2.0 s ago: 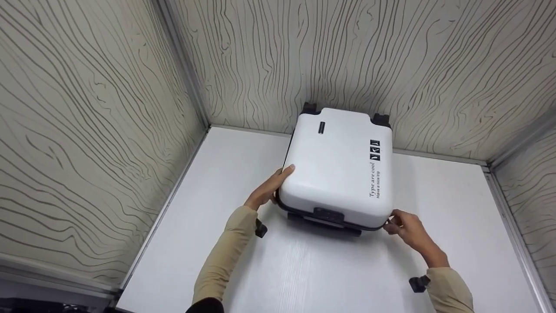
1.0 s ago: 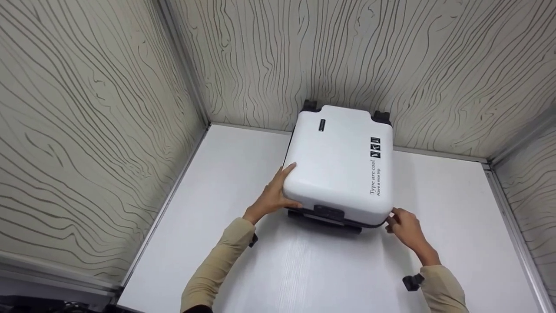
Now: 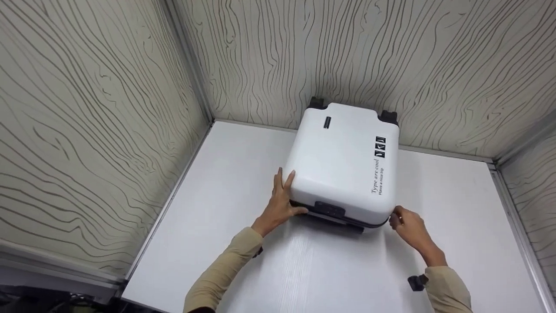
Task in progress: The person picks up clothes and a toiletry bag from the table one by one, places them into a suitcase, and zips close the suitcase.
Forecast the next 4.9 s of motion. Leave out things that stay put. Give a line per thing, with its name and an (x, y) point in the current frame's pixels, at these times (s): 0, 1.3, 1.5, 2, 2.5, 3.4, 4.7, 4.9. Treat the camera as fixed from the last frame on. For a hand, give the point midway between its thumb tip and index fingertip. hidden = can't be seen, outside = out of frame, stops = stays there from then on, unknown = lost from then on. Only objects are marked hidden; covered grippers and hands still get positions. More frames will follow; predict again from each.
left hand: (308, 198) (377, 226) (387, 233) (385, 226) (387, 223) (388, 225) (390, 226) (388, 221)
right hand: (397, 223) (396, 224) (395, 225) (397, 224) (398, 228) (397, 231) (384, 244) (384, 243)

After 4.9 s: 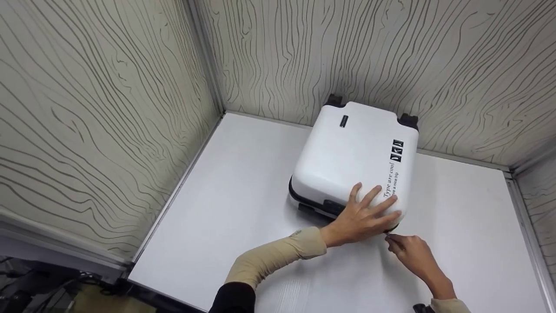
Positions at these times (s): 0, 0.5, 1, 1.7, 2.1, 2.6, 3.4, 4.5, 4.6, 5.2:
left hand: (399, 226) (364, 197) (315, 164) (308, 164) unknown
right hand: (392, 247) (393, 247) (392, 248) (383, 251) (384, 251) (390, 249) (349, 237) (340, 235) stops

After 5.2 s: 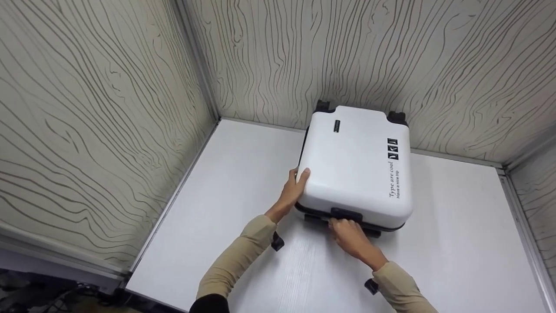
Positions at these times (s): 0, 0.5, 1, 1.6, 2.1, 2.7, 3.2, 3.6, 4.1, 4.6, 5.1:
left hand: (310, 176) (311, 176) (311, 176) (297, 187) (317, 222) (325, 229) (323, 234) (323, 234) (325, 232) (324, 231) (318, 230)
right hand: (339, 237) (331, 234) (331, 233) (328, 235) (324, 234) (324, 233) (326, 231) (328, 225) (346, 201) (339, 202) (341, 201)

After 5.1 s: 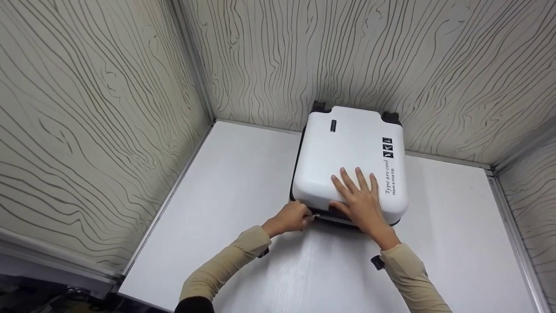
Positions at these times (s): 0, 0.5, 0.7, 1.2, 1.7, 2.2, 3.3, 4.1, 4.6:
left hand: (315, 228) (308, 227) (305, 226) (311, 225) (313, 224) (309, 222) (297, 216) (296, 196) (297, 199)
right hand: (338, 198) (339, 198) (339, 199) (335, 198) (328, 203) (328, 202) (336, 202) (337, 203) (353, 188)

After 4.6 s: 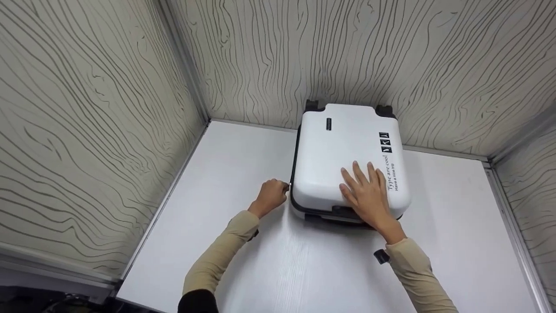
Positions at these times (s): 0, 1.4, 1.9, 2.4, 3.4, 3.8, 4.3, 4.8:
white hard-shell suitcase: (348, 163) (343, 165) (341, 167) (340, 169) (338, 171) stops
left hand: (293, 198) (292, 205) (292, 210) (296, 221) (303, 229) (303, 230) (314, 235) (317, 238)
right hand: (348, 186) (372, 179) (383, 178) (385, 178) (390, 177) (400, 187) (400, 176) (396, 185)

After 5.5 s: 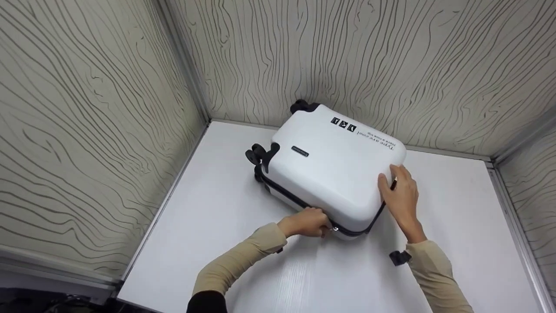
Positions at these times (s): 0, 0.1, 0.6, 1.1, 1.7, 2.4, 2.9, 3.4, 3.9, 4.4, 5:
left hand: (330, 241) (330, 241) (343, 236) (345, 237) (345, 233) (348, 235) (348, 234) (352, 233) (349, 230) (347, 230) (339, 218)
right hand: (392, 177) (386, 182) (388, 174) (388, 205) (359, 235) (350, 235) (351, 236) (353, 237) (354, 237) (356, 236) (362, 240)

